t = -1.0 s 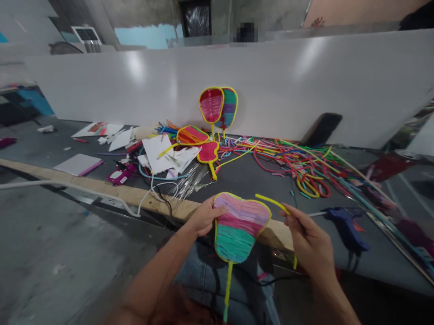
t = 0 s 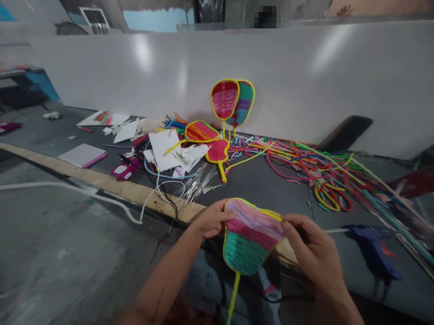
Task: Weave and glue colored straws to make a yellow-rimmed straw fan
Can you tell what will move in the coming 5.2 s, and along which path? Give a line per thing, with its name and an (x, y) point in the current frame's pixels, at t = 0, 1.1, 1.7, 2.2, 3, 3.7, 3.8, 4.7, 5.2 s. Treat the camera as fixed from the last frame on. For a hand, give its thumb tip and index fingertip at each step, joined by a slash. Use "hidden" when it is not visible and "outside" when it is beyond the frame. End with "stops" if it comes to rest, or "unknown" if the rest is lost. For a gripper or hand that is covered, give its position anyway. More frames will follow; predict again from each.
pink and teal woven fan with yellow rim: (249, 237) (249, 236) (245, 235) (246, 232) (249, 233) (251, 234) (251, 234) (247, 229) (247, 224)
yellow straw: (288, 224) (302, 220) (268, 201) (296, 203) (302, 227) (318, 225) (322, 230) (295, 175) (295, 175)
left hand: (239, 216)/(244, 205) (241, 222)/(246, 206) (238, 216)/(243, 204) (236, 206)/(243, 202) (246, 206)/(245, 205) (247, 209)/(243, 205) (245, 207)/(243, 202) (239, 202)/(238, 200) (237, 201)/(237, 201)
right hand: (283, 223)/(278, 224) (289, 212)/(282, 211) (242, 197)/(238, 200) (275, 196)/(273, 198) (275, 213)/(271, 215) (300, 209)/(296, 205) (303, 209)/(300, 202) (265, 146)/(256, 145) (246, 159)/(246, 153)

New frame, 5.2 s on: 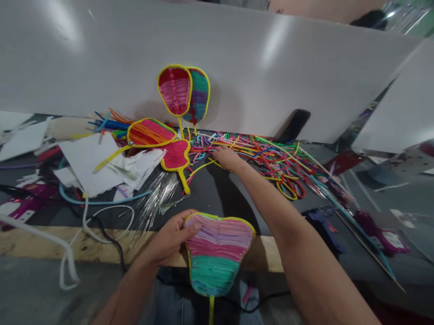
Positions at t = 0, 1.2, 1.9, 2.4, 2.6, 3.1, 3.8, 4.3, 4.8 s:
pink and teal woven fan with yellow rim: (217, 253) (220, 259) (217, 256) (216, 258) (215, 261) (214, 269) (216, 281) stops
yellow straw: (212, 162) (271, 212) (260, 221) (259, 223) (265, 224) (262, 235) (262, 239) stops
left hand: (203, 225)/(204, 222) (204, 217)/(211, 207) (218, 222)/(224, 220) (219, 225)/(224, 213) (217, 223)/(223, 211) (213, 237)/(224, 217) (211, 240)/(226, 213) (218, 254)/(228, 216) (218, 243)/(231, 212)
right hand: (211, 161)/(211, 155) (264, 214)/(251, 211) (234, 219)/(227, 217) (238, 220)/(231, 224) (237, 223)/(230, 225) (241, 235)/(232, 236) (240, 238)/(230, 240) (241, 241)/(234, 251) (241, 240)/(230, 245)

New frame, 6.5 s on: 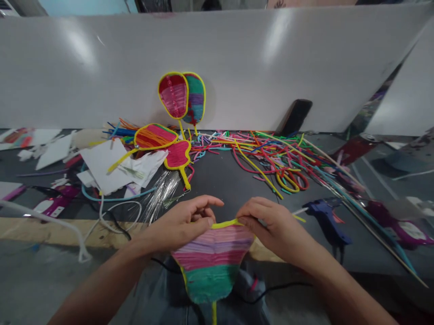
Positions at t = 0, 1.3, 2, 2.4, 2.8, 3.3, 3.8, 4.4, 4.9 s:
pink and teal woven fan with yellow rim: (212, 262) (210, 261) (211, 261) (211, 260) (212, 260) (211, 261) (214, 261) (213, 264) (211, 279)
yellow straw: (251, 218) (253, 227) (253, 226) (253, 221) (252, 221) (257, 220) (255, 222) (256, 223) (260, 233)
left hand: (212, 224)/(222, 207) (211, 220)/(218, 203) (214, 227)/(221, 208) (212, 228)/(224, 209) (210, 235)/(219, 209) (216, 224)/(224, 207) (216, 226)/(227, 206) (218, 224)/(228, 204) (208, 241)/(221, 210)
right hand: (242, 216)/(239, 224) (252, 227)/(245, 231) (253, 225)/(247, 229) (240, 226)/(229, 220) (235, 222)/(227, 226) (233, 225)/(228, 230) (233, 224)/(228, 227) (235, 225)/(230, 231) (249, 230)/(238, 225)

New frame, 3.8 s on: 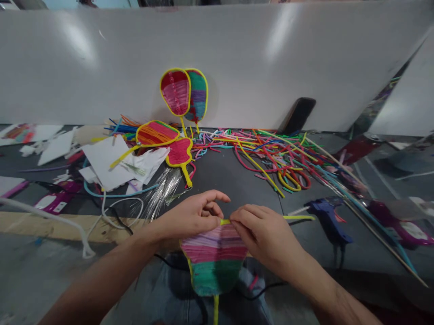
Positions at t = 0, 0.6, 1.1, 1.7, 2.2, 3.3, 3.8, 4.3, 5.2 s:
pink and teal woven fan with yellow rim: (216, 257) (215, 261) (213, 275) (202, 279) (202, 287) (207, 287) (210, 290) (210, 289) (215, 254)
yellow straw: (256, 219) (258, 221) (262, 231) (245, 237) (242, 241) (248, 242) (250, 242) (254, 243) (251, 219)
left hand: (217, 223)/(229, 204) (220, 221)/(229, 201) (210, 238)/(223, 207) (198, 246)/(209, 211) (198, 247)/(210, 211) (213, 242)/(221, 213) (218, 236)/(222, 214) (215, 248)/(224, 214) (216, 223)/(222, 217)
right hand: (235, 221)/(230, 224) (237, 223)/(231, 228) (251, 227)/(240, 222) (251, 240)/(242, 232) (250, 248)/(237, 233) (235, 238)/(228, 241) (237, 241)/(230, 245) (237, 241)/(229, 245) (238, 217)/(231, 221)

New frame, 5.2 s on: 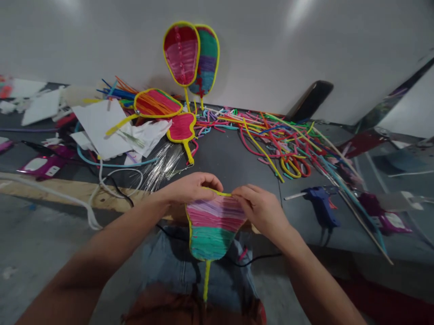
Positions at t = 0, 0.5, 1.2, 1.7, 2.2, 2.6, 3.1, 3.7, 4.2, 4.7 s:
yellow straw: (251, 198) (250, 195) (260, 201) (256, 195) (252, 192) stops
blue hot glue gun: (321, 201) (321, 201) (323, 197) (314, 205) (262, 204) (261, 204) (262, 204) (262, 205) (339, 177) (328, 181)
left hand: (216, 198)/(222, 193) (217, 192)/(222, 193) stops
right hand: (238, 195)/(231, 199) (235, 193)/(230, 195) (316, 198)/(325, 188) (318, 211)/(308, 194) (265, 214)/(258, 198) (262, 214)/(255, 199) (262, 215)/(255, 199) (263, 216)/(256, 199) (326, 191)/(336, 169) (287, 185)/(276, 175)

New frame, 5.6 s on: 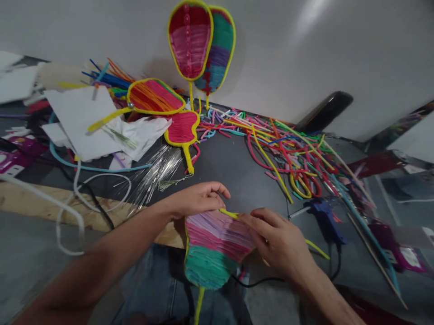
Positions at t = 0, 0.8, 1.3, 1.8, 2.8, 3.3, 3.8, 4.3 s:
yellow straw: (270, 226) (281, 224) (276, 222) (275, 220) stops
right hand: (255, 224)/(238, 217) (248, 223)/(235, 216) (246, 222)/(231, 217) (246, 221)/(230, 217) (242, 221)/(228, 217) (243, 221)/(228, 217) stops

